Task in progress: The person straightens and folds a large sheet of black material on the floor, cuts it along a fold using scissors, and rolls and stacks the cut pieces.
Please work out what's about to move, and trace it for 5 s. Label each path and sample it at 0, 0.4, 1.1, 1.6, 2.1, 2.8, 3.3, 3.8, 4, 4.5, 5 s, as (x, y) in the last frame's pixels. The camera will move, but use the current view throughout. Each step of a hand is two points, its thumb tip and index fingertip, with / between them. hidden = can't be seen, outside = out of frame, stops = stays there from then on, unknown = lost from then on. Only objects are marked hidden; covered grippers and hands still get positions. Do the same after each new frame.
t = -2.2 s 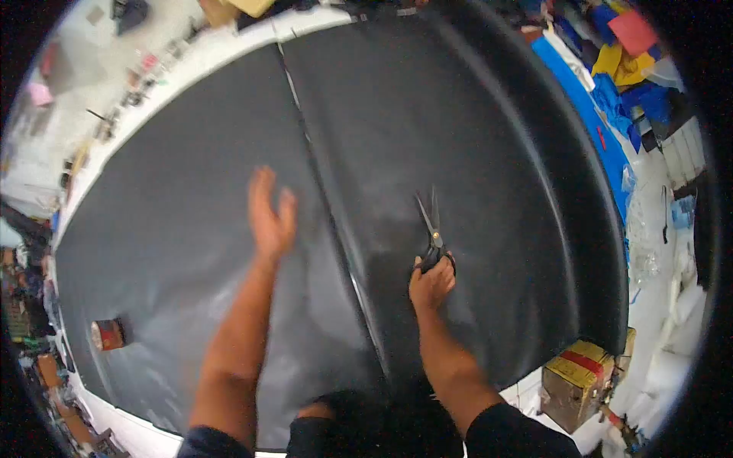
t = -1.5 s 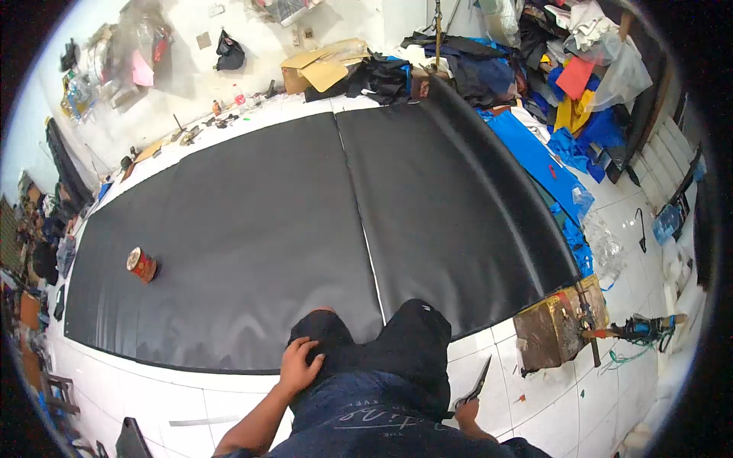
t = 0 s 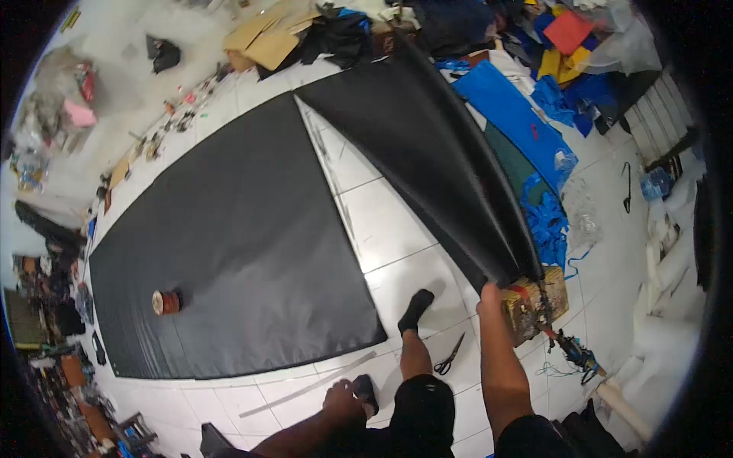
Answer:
large black sheet on a roll: (429, 160) (433, 151) (395, 120) (338, 154) (280, 200) (187, 241) (181, 260) (278, 252) (278, 252) (278, 252) (179, 272)
left hand: (365, 396)/(358, 386) (406, 162)/(408, 176) (353, 161)/(360, 169) (195, 109)/(202, 113) (132, 177)/(131, 175) (101, 213)/(105, 207) (93, 240)/(96, 234) (78, 293)/(80, 292) (75, 285)/(76, 286) (135, 234)/(137, 230) (162, 238)/(166, 238)
right hand: (484, 278)/(488, 282) (498, 303)/(503, 273) (318, 200)/(362, 169) (200, 349)/(209, 336) (143, 351)/(149, 346) (109, 346)/(116, 342) (109, 353)/(114, 350) (82, 321)/(89, 321) (85, 323)/(86, 321) (171, 325)/(172, 324) (179, 344)/(184, 344)

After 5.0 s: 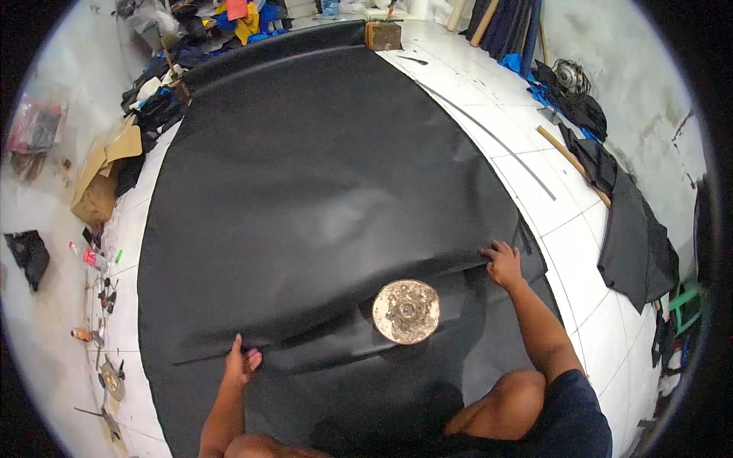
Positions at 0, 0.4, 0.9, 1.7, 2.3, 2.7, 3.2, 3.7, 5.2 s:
large black sheet on a roll: (321, 189) (327, 191) (363, 206) (360, 220) (402, 208) (411, 209) stops
red tin can with crusty lid: (405, 311) (403, 312) (406, 345) (398, 408) stops
left hand: (242, 338)/(247, 345) (243, 335)/(244, 338) (259, 333)/(264, 338) (248, 335)/(253, 340) (247, 350)/(248, 357) (247, 357)/(250, 365) (246, 362)/(247, 367) (238, 359)/(247, 373) (249, 363)/(250, 370)
right hand: (491, 265)/(486, 249) (403, 321)/(409, 295) (406, 355)/(411, 340) (408, 343)/(416, 338) (521, 262)/(526, 273) (536, 273)/(535, 286) (530, 271)/(532, 283) (537, 265)/(539, 277) (531, 268)/(543, 264)

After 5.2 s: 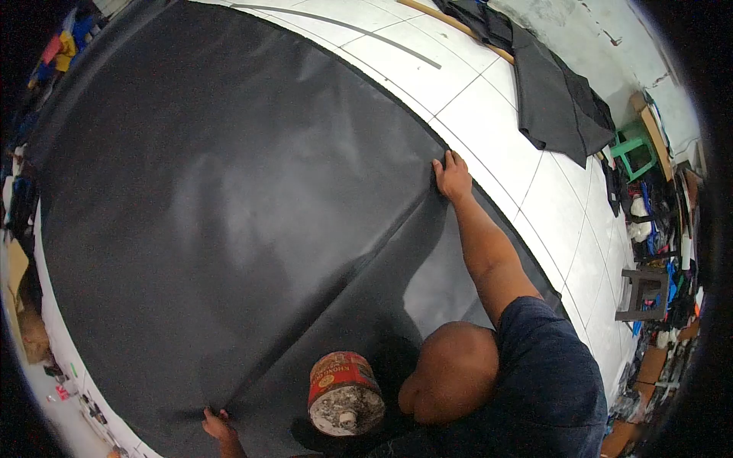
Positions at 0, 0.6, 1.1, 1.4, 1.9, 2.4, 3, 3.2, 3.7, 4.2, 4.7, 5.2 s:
large black sheet on a roll: (223, 177) (222, 221) (197, 262) (155, 333) (135, 354) (139, 347) (174, 328) (178, 312) (208, 195) stops
red tin can with crusty lid: (345, 394) (345, 394) (345, 394) (345, 394) (345, 394) (345, 394) (345, 394) (345, 394) (348, 401) (308, 382) (265, 338) (257, 329)
left hand: (204, 407)/(211, 411) (208, 405)/(214, 412) (206, 411)/(212, 411) (181, 436)/(189, 434) (166, 452)/outside (179, 442)/(174, 450) (234, 410)/(212, 399) (234, 406)/(214, 394) (233, 404)/(213, 391) (227, 416)/(204, 405) (231, 419)/(210, 409) outside/(209, 450)
right hand: (436, 161)/(450, 151) (363, 263)/(356, 241) (346, 294)/(333, 274) (348, 299)/(330, 276) (353, 295)/(335, 270) (352, 296)/(333, 271) (345, 298)/(330, 270) (345, 297)/(329, 270) (361, 436)/(338, 428) (301, 421)/(296, 407) (248, 367)/(247, 347) (401, 406)/(398, 357)

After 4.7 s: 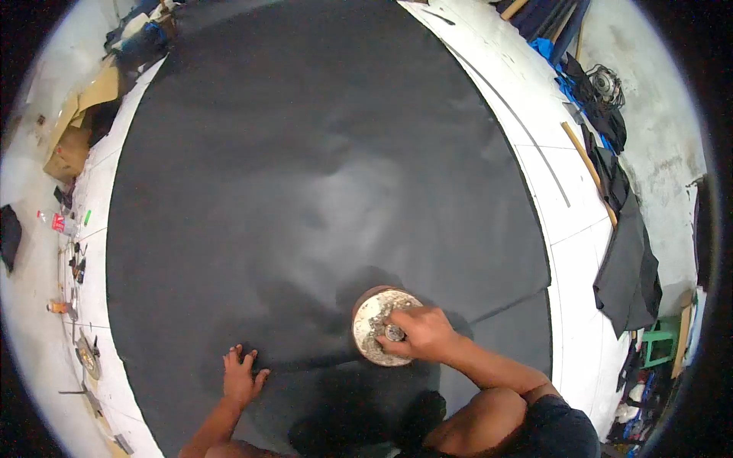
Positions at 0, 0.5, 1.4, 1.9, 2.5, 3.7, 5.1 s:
red tin can with crusty lid: (386, 325) (363, 312) stops
left hand: (267, 372)/(255, 352) (382, 418)/(364, 390) unknown
right hand: (384, 339)/(396, 323) (500, 398)/(506, 369) (698, 256)/(691, 268) unknown

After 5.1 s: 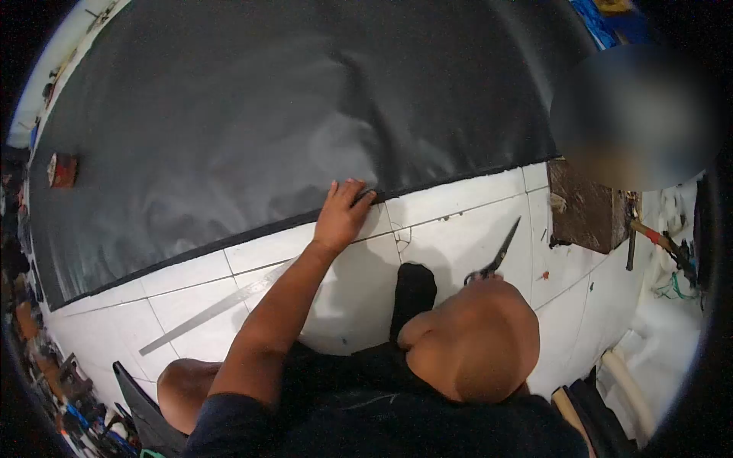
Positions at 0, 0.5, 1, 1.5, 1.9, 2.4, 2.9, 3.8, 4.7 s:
black-handled scissors: (498, 258) (510, 273) (430, 261) (420, 253) (418, 246) (413, 234) (407, 215) (406, 192) (391, 121)
large black sheet on a roll: (309, 109) (280, 99) (321, 108) (346, 103) (345, 100) (343, 96) (341, 82) (339, 85) (335, 79)
left hand: (365, 211)/(374, 192) (395, 207)/(399, 191) (390, 210)/(393, 201) (395, 211)/(398, 199) (394, 210)/(399, 199) (394, 213)/(396, 199) (387, 224)/(395, 199) (380, 231)/(390, 201) (383, 230)/(390, 199)
right hand: (482, 272)/(488, 272) (474, 278)/(476, 276) (444, 289)/(442, 295) (409, 270)/(414, 280) (408, 264)/(410, 277) (401, 262)/(409, 271) (397, 243)/(402, 250) (397, 215)/(404, 229) (380, 143)/(383, 164)

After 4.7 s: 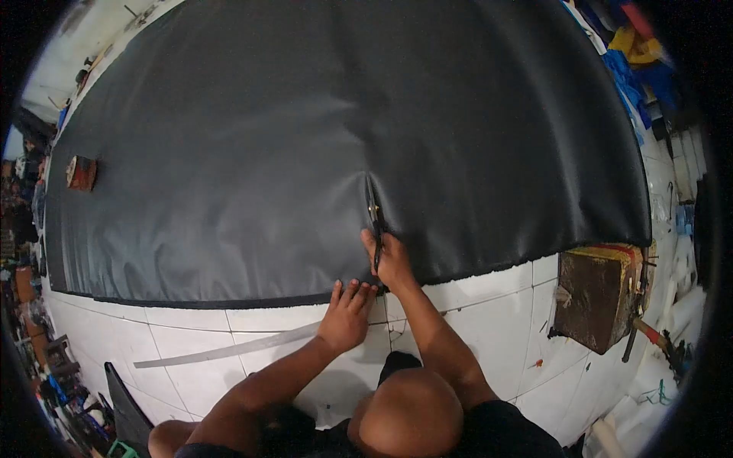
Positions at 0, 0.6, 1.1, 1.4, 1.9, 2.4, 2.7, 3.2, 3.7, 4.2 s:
black-handled scissors: (374, 214) (372, 208) (373, 193) (372, 193) (363, 127) (358, 100) (355, 92) (355, 92) (351, 87) (354, 79)
large black sheet on a roll: (332, 149) (321, 112) (330, 136) stops
left hand: (363, 316)/(372, 287) (385, 322)/(387, 284) (387, 316)/(384, 282) (388, 317)/(386, 285) (388, 316)/(389, 279) (388, 320)/(390, 278) (389, 320)/(390, 279) (391, 302)/(378, 254) (334, 136)/(314, 114) (336, 136)/(317, 114)
right hand: (364, 234)/(369, 250) (360, 229)/(370, 253) (362, 217)/(371, 234) (362, 215)/(372, 235) (354, 142)/(363, 165) (348, 109)/(357, 134) (344, 101)/(356, 124) (347, 95)/(354, 121) (345, 96)/(352, 120) (344, 91)/(353, 109)

